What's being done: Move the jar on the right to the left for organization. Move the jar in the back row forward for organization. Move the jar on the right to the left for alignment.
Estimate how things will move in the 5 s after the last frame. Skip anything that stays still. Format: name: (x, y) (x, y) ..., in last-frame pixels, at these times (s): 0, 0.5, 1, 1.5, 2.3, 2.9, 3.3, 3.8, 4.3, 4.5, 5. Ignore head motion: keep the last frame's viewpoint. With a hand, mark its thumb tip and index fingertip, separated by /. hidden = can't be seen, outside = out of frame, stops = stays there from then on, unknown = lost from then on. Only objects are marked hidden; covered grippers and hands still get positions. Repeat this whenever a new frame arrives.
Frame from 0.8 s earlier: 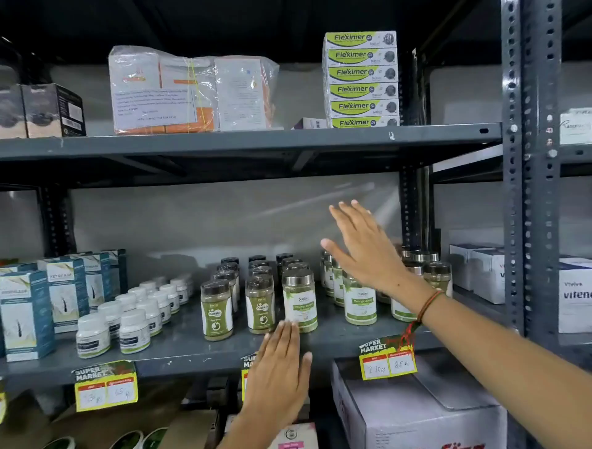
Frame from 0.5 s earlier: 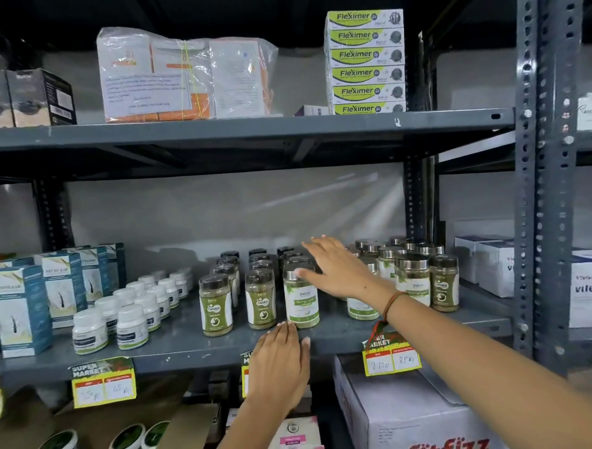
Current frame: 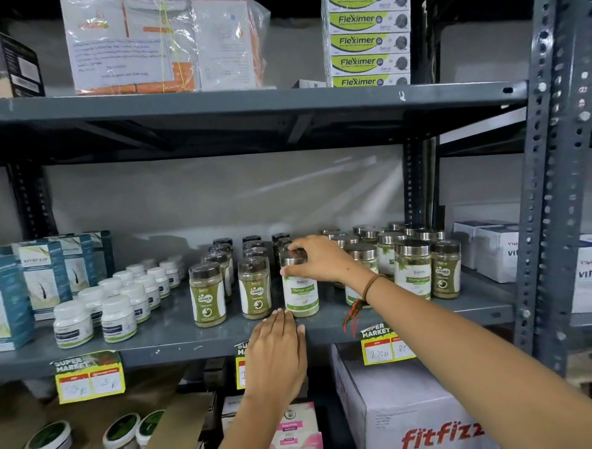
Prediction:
silver-lidded jar with white and green label: (300, 283) (355, 280) (493, 269) stops
dark-lidded jar with olive green label: (446, 269) (446, 269) (446, 269) (446, 269) (446, 269) (451, 260) (417, 202) (300, 263) (300, 281) stops
left hand: (300, 326)/(288, 309) (298, 337)/(291, 327) (299, 334)/(288, 326) (300, 334)/(287, 328) (300, 335)/(286, 328) (299, 334)/(287, 327) stops
right hand: (280, 271)/(292, 253) (338, 259)/(340, 232) (466, 254)/(471, 233) (466, 258)/(472, 238) (445, 243)/(447, 218) (442, 255)/(437, 232) (413, 204)/(411, 172) (302, 261)/(296, 234) (303, 271)/(292, 250) (299, 270)/(290, 249) (332, 246)/(325, 228)

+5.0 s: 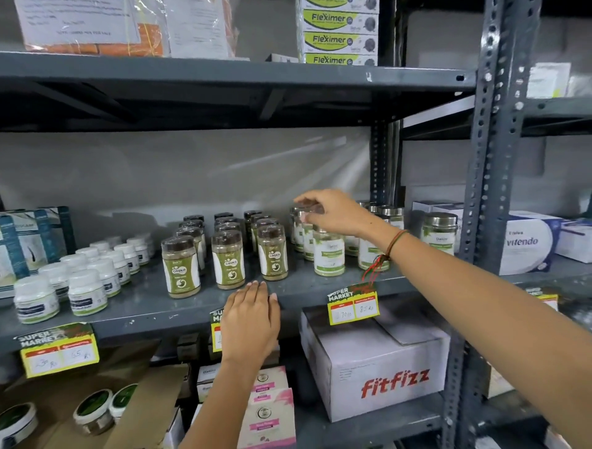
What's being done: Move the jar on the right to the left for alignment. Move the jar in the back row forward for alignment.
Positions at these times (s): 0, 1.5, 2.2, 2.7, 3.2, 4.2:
silver-lidded jar with white and green label: (438, 237) (419, 236) stops
left hand: (272, 298)/(262, 291) (276, 299)/(260, 297) (275, 300)/(260, 297) (274, 300)/(261, 297) (273, 299)/(262, 294) (264, 293)/(253, 281)
right hand: (302, 218)/(296, 202) (401, 223)/(412, 214) (371, 213)/(378, 204) (365, 235)/(368, 213) (286, 232)/(284, 204) (254, 245)/(255, 213)

